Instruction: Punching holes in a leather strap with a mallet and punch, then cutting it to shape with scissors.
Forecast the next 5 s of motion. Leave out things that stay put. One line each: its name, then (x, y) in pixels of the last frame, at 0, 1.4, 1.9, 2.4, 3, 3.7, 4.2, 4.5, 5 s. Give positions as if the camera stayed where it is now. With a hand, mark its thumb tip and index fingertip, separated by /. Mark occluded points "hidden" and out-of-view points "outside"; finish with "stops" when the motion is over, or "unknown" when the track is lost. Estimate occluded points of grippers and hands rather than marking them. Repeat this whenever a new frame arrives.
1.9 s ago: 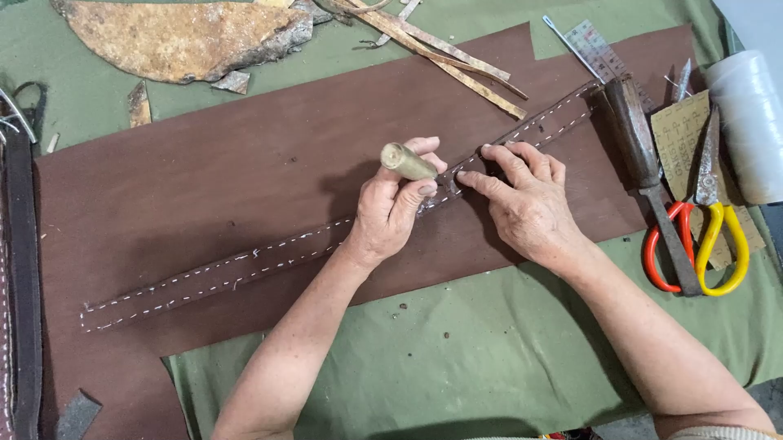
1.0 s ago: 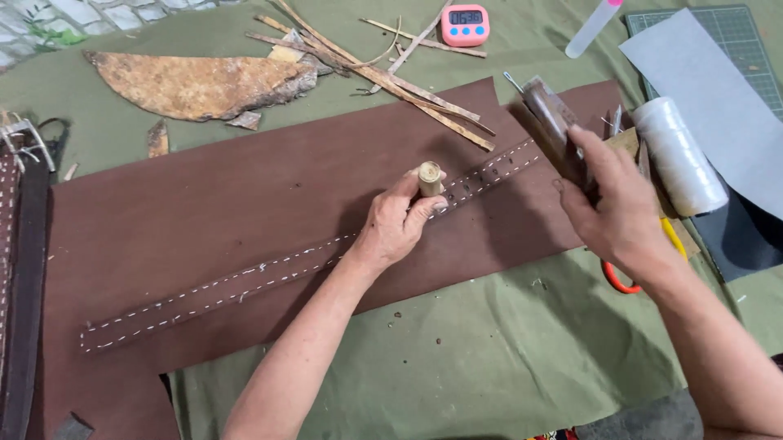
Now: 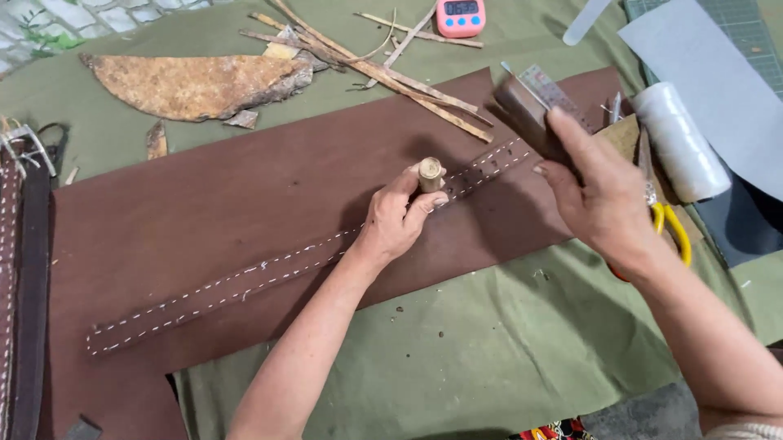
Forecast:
awl with light wooden handle: (431, 178) (422, 184) (401, 179) (381, 161) (391, 169) (393, 173) (392, 172) (391, 176) (395, 181)
dark wooden-handled chisel (mallet): (573, 165) (604, 192) stops
brown leather strap with white stitching: (336, 247) (332, 248) (335, 245) (355, 236) (322, 250) (332, 244) stops
left hand: (438, 196)/(437, 171) (431, 196)/(432, 154) (435, 190)/(404, 171) (397, 162)/(392, 143) (407, 172)/(400, 151) (421, 182)/(397, 159) (420, 180)/(395, 160) (422, 183)/(399, 165) (424, 180)/(406, 171)
right hand: (548, 166)/(558, 117) (468, 198)/(461, 184) (440, 206)/(450, 174) stops

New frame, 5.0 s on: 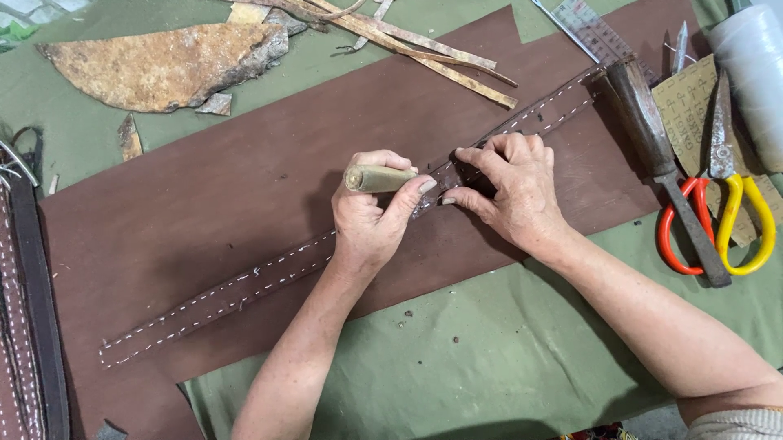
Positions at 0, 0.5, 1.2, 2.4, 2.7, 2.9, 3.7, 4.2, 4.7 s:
awl with light wooden handle: (389, 180) (402, 186) (425, 181) (423, 186) (417, 179) (394, 172) (361, 157) (398, 169) (401, 169)
dark wooden-handled chisel (mallet): (663, 170) (663, 170) (641, 175) (616, 140) (616, 140) (616, 140) (667, 143) (656, 180) (650, 179)
brown leather strap with white stitching: (328, 247) (333, 245) (331, 260) (322, 263) (325, 259) (325, 258) (340, 258) stops
left hand: (426, 177)/(402, 166) (439, 179)/(419, 173) (454, 190)/(432, 179) (441, 205)/(444, 160) (440, 192)/(426, 157) (432, 179)/(403, 169) (371, 162)/(352, 122) (410, 183)/(401, 138) (416, 180)/(401, 144)
right hand: (447, 197)/(458, 153) (458, 190)/(464, 153) (610, 191)/(609, 105) (489, 178)/(489, 142) (454, 204)/(463, 157) (455, 205)/(465, 156) (633, 139)/(670, 74) (627, 175)/(662, 121) (623, 176)/(663, 121)

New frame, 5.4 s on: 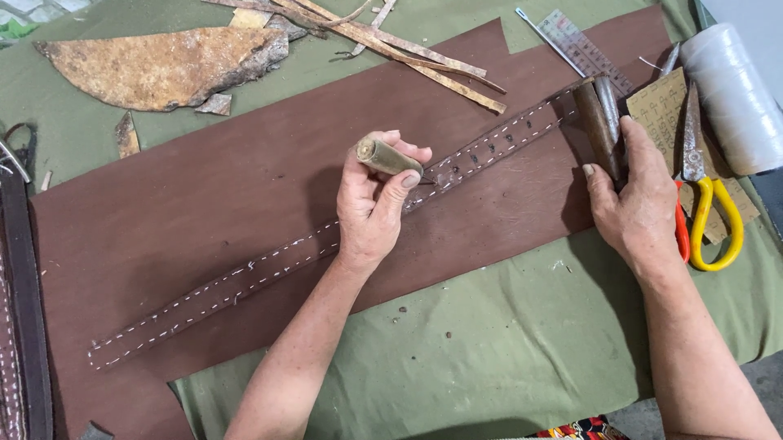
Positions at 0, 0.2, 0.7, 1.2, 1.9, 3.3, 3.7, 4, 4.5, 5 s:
awl with light wooden handle: (396, 161) (398, 162) (414, 165) (436, 179) (394, 162) (394, 166) (390, 157) (393, 157) (398, 159) (400, 161)
dark wooden-handled chisel (mallet): (617, 171) (616, 172) (612, 177) (514, 193) (525, 200) (539, 205) stops
left hand: (412, 172)/(395, 141) (413, 171)/(397, 142) (435, 176)/(421, 148) (450, 190)/(435, 185) (428, 177)/(395, 145) (419, 173)/(397, 129) (409, 169)/(390, 133) (410, 168)/(394, 133) (415, 173)/(403, 133) (418, 175)/(408, 136)
right hand: (595, 171)/(627, 120) (594, 171)/(627, 121) (592, 171)/(619, 125) (484, 214)/(468, 137) (515, 202)/(504, 156) (511, 204)/(514, 158) (508, 200)/(513, 153) stops

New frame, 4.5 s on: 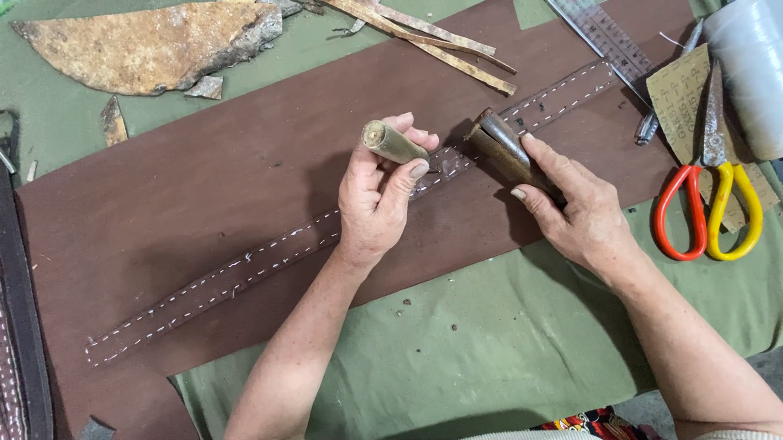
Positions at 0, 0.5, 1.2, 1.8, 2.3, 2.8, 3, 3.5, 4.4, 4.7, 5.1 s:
awl with light wooden handle: (401, 147) (404, 149) (414, 148) (428, 162) (464, 193) (486, 228) (484, 213) (487, 222) (496, 217) (498, 222) (503, 223)
dark wooden-handled chisel (mallet): (553, 192) (554, 193) (553, 197) (591, 154) (656, 198) (658, 206) stops
brown leather strap with white stitching: (335, 226) (335, 226) (335, 226) (335, 226) (335, 226) (353, 209) (329, 218) (327, 232) (341, 255) stops
left hand: (419, 162)/(407, 118) (423, 163)/(412, 121) (434, 166)/(426, 125) (436, 176)/(439, 149) (465, 198)/(469, 165) (471, 229)/(476, 202) (416, 174)/(414, 151) (430, 163)/(435, 164) (443, 162)/(449, 174) (444, 169)/(447, 120) (455, 187)/(458, 141)
right hand: (518, 188)/(526, 136) (517, 187)/(526, 134) (520, 196)/(522, 151) (542, 164)/(548, 73) (604, 187)/(600, 156) (486, 245)/(474, 203) (496, 227)/(480, 203) (485, 249)/(488, 204) (496, 239)/(502, 206) (512, 227)/(489, 242) (498, 245)/(501, 222)

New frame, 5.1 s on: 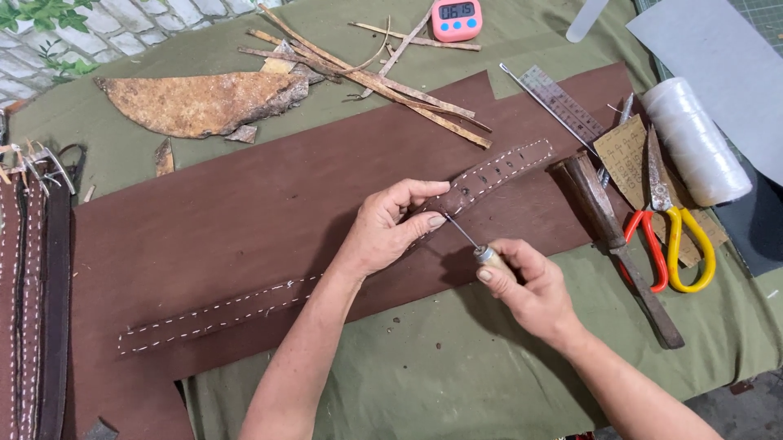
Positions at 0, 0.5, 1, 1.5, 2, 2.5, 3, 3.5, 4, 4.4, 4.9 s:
awl with light wooden handle: (485, 254) (492, 254) (489, 253) (489, 253) (486, 255) (486, 258) (490, 271) (489, 259) (485, 271) (486, 264) (483, 264)
brown leather strap with white stitching: (345, 275) (344, 276) (346, 282) (349, 288) (350, 295) (352, 296) (363, 290) (362, 289) (364, 291) stops
left hand: (441, 218)/(444, 182) (445, 222)/(449, 191) (446, 224)/(447, 197) (448, 225)/(449, 197) (445, 226)/(446, 199) (446, 230)/(449, 198) (445, 244)/(453, 215) (442, 242)/(447, 224) (447, 248)/(451, 229) (449, 242)/(454, 224) (452, 241)/(455, 224)
right hand: (480, 273)/(483, 253) (494, 268)/(489, 253) (484, 270)/(492, 247) (488, 267)/(488, 249) (495, 262)/(483, 262) (497, 264)/(481, 261) (504, 263)/(478, 282) (486, 274)/(489, 248) (495, 271)/(475, 276) (483, 281)/(489, 258) (477, 280)/(484, 258)

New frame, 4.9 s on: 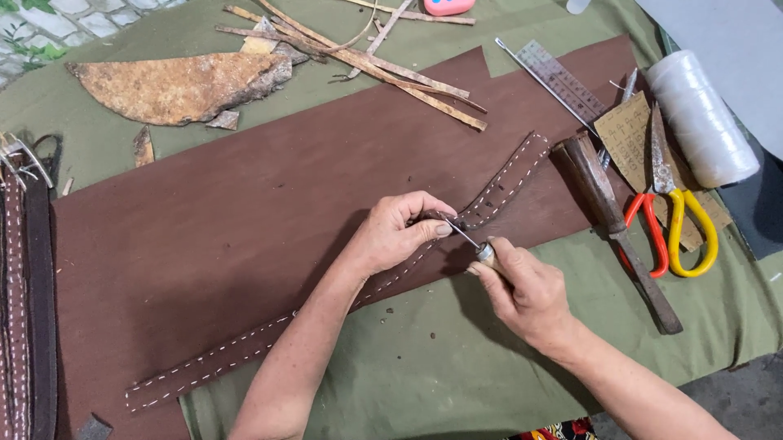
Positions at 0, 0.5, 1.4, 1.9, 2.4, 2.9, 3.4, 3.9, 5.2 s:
awl with light wooden handle: (483, 252) (480, 251) (481, 256) (485, 243) (486, 241) (488, 240) (493, 233) (487, 239) (503, 233)
brown leather strap with white stitching: (366, 286) (370, 285) (344, 280) (349, 275) (348, 276) (362, 287) (350, 280) (356, 286) (356, 290)
left hand: (451, 229)/(455, 212) (453, 229)/(457, 212) (443, 217)/(449, 202) (443, 213)/(436, 192) (450, 206)/(450, 200) (444, 200)/(445, 191) (453, 208)/(451, 198) (451, 195)/(455, 194) (455, 211)/(463, 206)
right hand: (477, 268)/(485, 246) (489, 257)/(472, 255) (493, 248)/(472, 270) (486, 257)/(480, 259) (483, 261)/(481, 242) (498, 247)/(483, 245) (481, 254)/(501, 231) (477, 253)/(484, 243) (495, 250)/(505, 229)

